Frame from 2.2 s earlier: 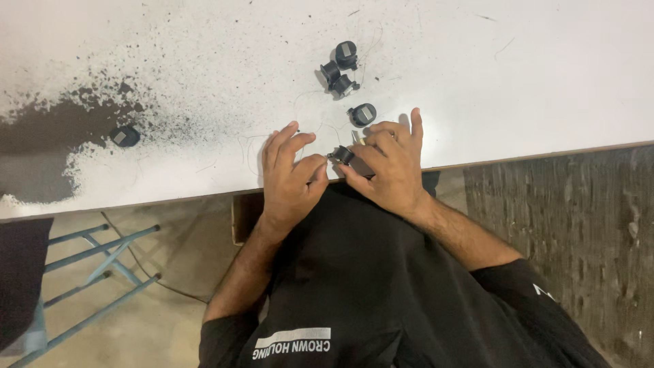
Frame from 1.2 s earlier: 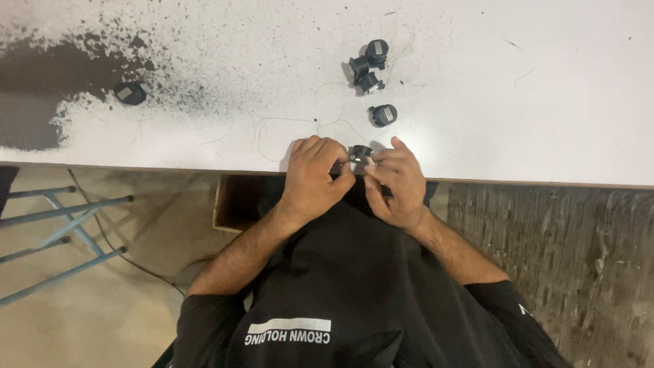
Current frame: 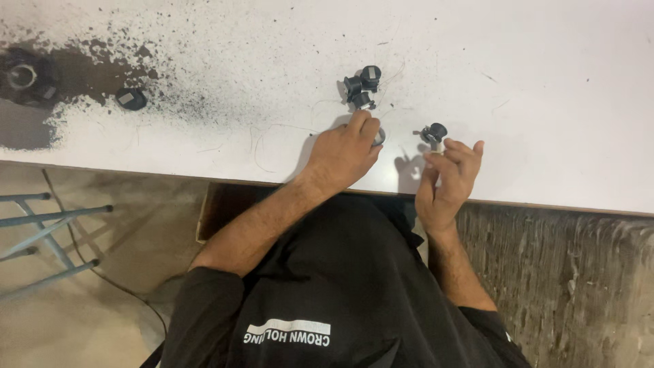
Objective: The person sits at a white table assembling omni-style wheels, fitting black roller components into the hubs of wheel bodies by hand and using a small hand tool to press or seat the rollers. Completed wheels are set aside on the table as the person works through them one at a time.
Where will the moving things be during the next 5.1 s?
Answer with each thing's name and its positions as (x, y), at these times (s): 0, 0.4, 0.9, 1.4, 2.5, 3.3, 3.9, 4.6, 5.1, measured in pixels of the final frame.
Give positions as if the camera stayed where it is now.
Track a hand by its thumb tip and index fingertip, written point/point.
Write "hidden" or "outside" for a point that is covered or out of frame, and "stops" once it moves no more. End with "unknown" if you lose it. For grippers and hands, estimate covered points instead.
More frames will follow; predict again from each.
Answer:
black plastic spool-shaped roller: (378, 136) (357, 168) (363, 168) (357, 164) (354, 166) (352, 164) (352, 163) (346, 170) (348, 172)
small hand blade tool with taped handle: (434, 153) (369, 148) (373, 152) (389, 169) (364, 192) (363, 191) (378, 143) (369, 157) (367, 157)
left hand: (379, 152)/(374, 126) (362, 177)/(357, 151) (344, 177)/(351, 164) (346, 177)/(344, 171) (344, 175)/(341, 170) (341, 176)/(342, 169) (338, 173)/(336, 151) (329, 136)/(327, 142) (333, 180)/(340, 156)
right hand: (431, 162)/(426, 154) (355, 182)/(364, 155) (355, 178)/(367, 161) (372, 180)/(379, 171) (357, 187)/(361, 182) (358, 182)/(360, 184) (363, 177)/(370, 155) (351, 185)/(359, 165) (351, 186)/(360, 167)

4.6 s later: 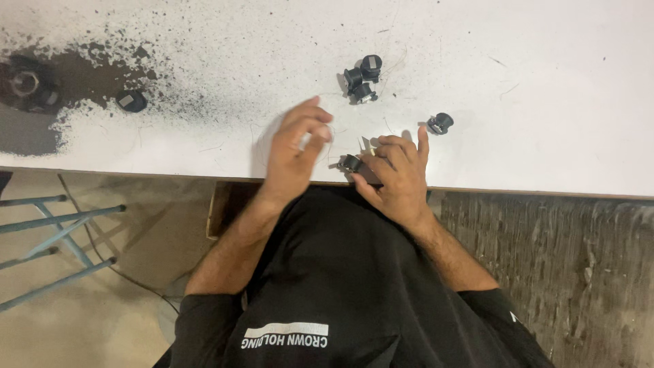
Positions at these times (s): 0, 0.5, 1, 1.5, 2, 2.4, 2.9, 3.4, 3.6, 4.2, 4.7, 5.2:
black plastic spool-shaped roller: (349, 164) (351, 165) (352, 164) (352, 167) (351, 164) (350, 164) (351, 164) (401, 128) (426, 110) stops
black plastic spool-shaped roller: (363, 93) (363, 93) (363, 93) (363, 93) (363, 93) (363, 93) (363, 93) (363, 93) (367, 93) (349, 156) (362, 160) (359, 158)
small hand blade tool with taped handle: (372, 149) (370, 149) (370, 150) (367, 152) (368, 148) (361, 184) (366, 186) (409, 148) (422, 147) (373, 134) (375, 145) (387, 153)
left hand: (330, 130)/(328, 135) (336, 173)/(342, 149) (330, 174)/(329, 167) (343, 167)/(340, 161) (334, 170)/(330, 167) (338, 174)/(331, 172) (339, 176)/(334, 173) (341, 148)/(340, 130) (362, 119)/(364, 85) (340, 166)/(340, 147) (343, 164)/(350, 154) (346, 169)/(344, 164)
right hand: (354, 178)/(362, 158) (355, 179)/(363, 159) (354, 179)/(364, 162) (352, 180)/(362, 162) (355, 178)/(364, 161) (357, 187)/(362, 177) (356, 183)/(359, 176) (399, 145)/(403, 137) (415, 152)/(415, 148) (356, 173)/(364, 145) (355, 172)/(370, 156) (373, 172)/(377, 162)

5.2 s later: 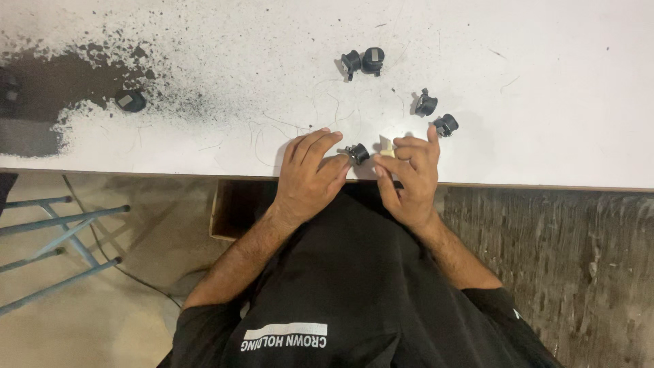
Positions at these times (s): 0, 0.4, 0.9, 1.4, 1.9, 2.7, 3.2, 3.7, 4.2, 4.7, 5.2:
black plastic spool-shaped roller: (358, 153) (358, 153) (359, 153) (359, 154) (359, 153) (359, 153) (357, 153) (355, 155) (359, 153) (366, 154) (371, 155)
small hand blade tool with taped handle: (386, 148) (371, 179) (369, 180) (369, 180) (369, 180) (368, 181) (371, 186) (372, 182) (387, 153) (378, 138) (376, 139)
left hand: (345, 166)/(343, 160) (346, 168)/(345, 161) (352, 168)/(350, 165) (349, 165)/(345, 159) (351, 167)/(349, 160) (347, 164)/(346, 159) (347, 162)/(346, 158) (347, 166)/(348, 157) (340, 153)/(337, 145) (347, 159)/(346, 156) (350, 164)/(350, 162)
right hand: (372, 168)/(376, 158) (364, 176)/(368, 169) (361, 174)/(365, 170) (362, 174)/(365, 170) (360, 174)/(365, 169) (360, 175)/(364, 170) (362, 175)/(367, 177) (365, 173)/(367, 174) (382, 161)/(377, 158) (360, 167)/(370, 147) (358, 170)/(369, 150)

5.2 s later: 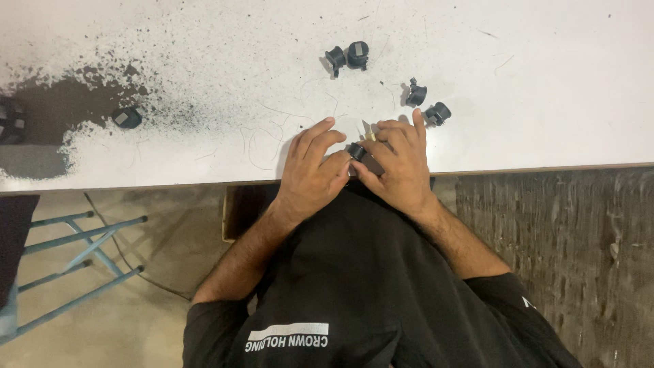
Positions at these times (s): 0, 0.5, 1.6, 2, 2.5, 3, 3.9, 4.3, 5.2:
black plastic spool-shaped roller: (356, 151) (350, 152) (343, 155) (387, 114) (422, 88) stops
black plastic spool-shaped roller: (335, 58) (335, 58) (335, 58) (335, 58) (322, 72) (345, 142) (352, 142) stops
small hand blade tool with taped handle: (369, 133) (371, 133) (373, 176) (409, 126) (388, 123) (364, 119) (375, 122) (369, 169) (367, 170)
left hand: (344, 160)/(344, 158) (337, 157)/(334, 154) (348, 161)/(340, 161) (345, 141)/(346, 132) (317, 77)/(328, 61) (330, 150)/(336, 131) (346, 154)/(338, 149) stops
right hand: (355, 165)/(363, 144) (356, 165)/(363, 145) (364, 171)/(366, 166) (404, 133)/(406, 126) (393, 141)/(382, 135) (350, 159)/(355, 132) (363, 153)/(365, 136) (363, 166)/(365, 158) (360, 165)/(361, 157)

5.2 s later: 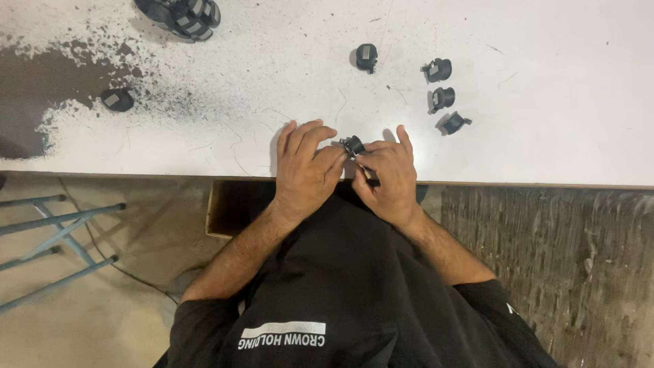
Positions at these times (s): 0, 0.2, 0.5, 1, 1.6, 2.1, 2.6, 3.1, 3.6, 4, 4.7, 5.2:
black plastic spool-shaped roller: (353, 146) (351, 145) (353, 144) (354, 144) (350, 144) (349, 153) (350, 152) (352, 153) (371, 141) (444, 102) stops
black plastic spool-shaped roller: (366, 56) (366, 56) (366, 56) (366, 56) (366, 56) (366, 56) (366, 56) (366, 56) (366, 56) (368, 53) (360, 149) (351, 148)
small hand blade tool with taped handle: (366, 174) (369, 178) (366, 176) (365, 164) (367, 128) (363, 135) (369, 131) (366, 177) (383, 164) (402, 128) (371, 136) (375, 131)
left hand: (342, 157)/(339, 153) (342, 157)/(339, 153) (340, 159)/(341, 153) (337, 156)/(333, 151) (331, 154)/(330, 147) (340, 155)/(340, 149) (334, 160)/(327, 159) (339, 162)/(331, 162) (352, 156)/(349, 149) (381, 60)/(371, 32) (334, 148)/(345, 132) (343, 159)/(342, 153)
right hand: (359, 168)/(362, 160) (360, 170)/(363, 166) (358, 168)/(361, 167) (365, 166)/(362, 161) (356, 160)/(363, 138) (355, 168)/(359, 145) (361, 168)/(363, 148) (358, 173)/(361, 166) (378, 157)/(381, 150) (406, 146)/(399, 138) (357, 162)/(371, 145) (364, 162)/(377, 146)

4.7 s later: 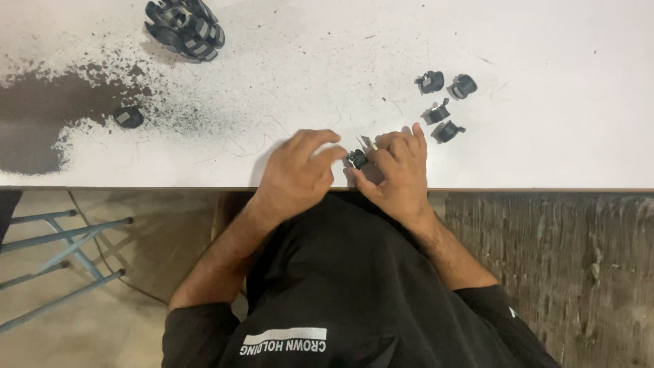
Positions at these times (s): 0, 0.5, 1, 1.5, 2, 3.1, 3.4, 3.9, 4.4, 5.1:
small hand blade tool with taped handle: (368, 146) (372, 141) (366, 180) (364, 183) (363, 183) (364, 183) (364, 183) (365, 190) (371, 182) (366, 184)
left hand: (332, 158)/(342, 143) (342, 169)/(340, 163) (339, 168)/(337, 161) (338, 167)/(337, 161) (343, 169)/(340, 167) (346, 165)/(341, 159) (342, 167)/(339, 163) (342, 166)/(339, 162) (341, 169)/(336, 163) (342, 162)/(340, 159)
right hand: (356, 172)/(369, 154) (362, 172)/(374, 156) (362, 179)/(368, 171) (357, 178)/(359, 172) (356, 177)/(357, 172) (357, 177)/(359, 173) (357, 177)/(359, 173) (357, 180)/(360, 180) (362, 175)/(366, 173) (360, 179)/(362, 173)

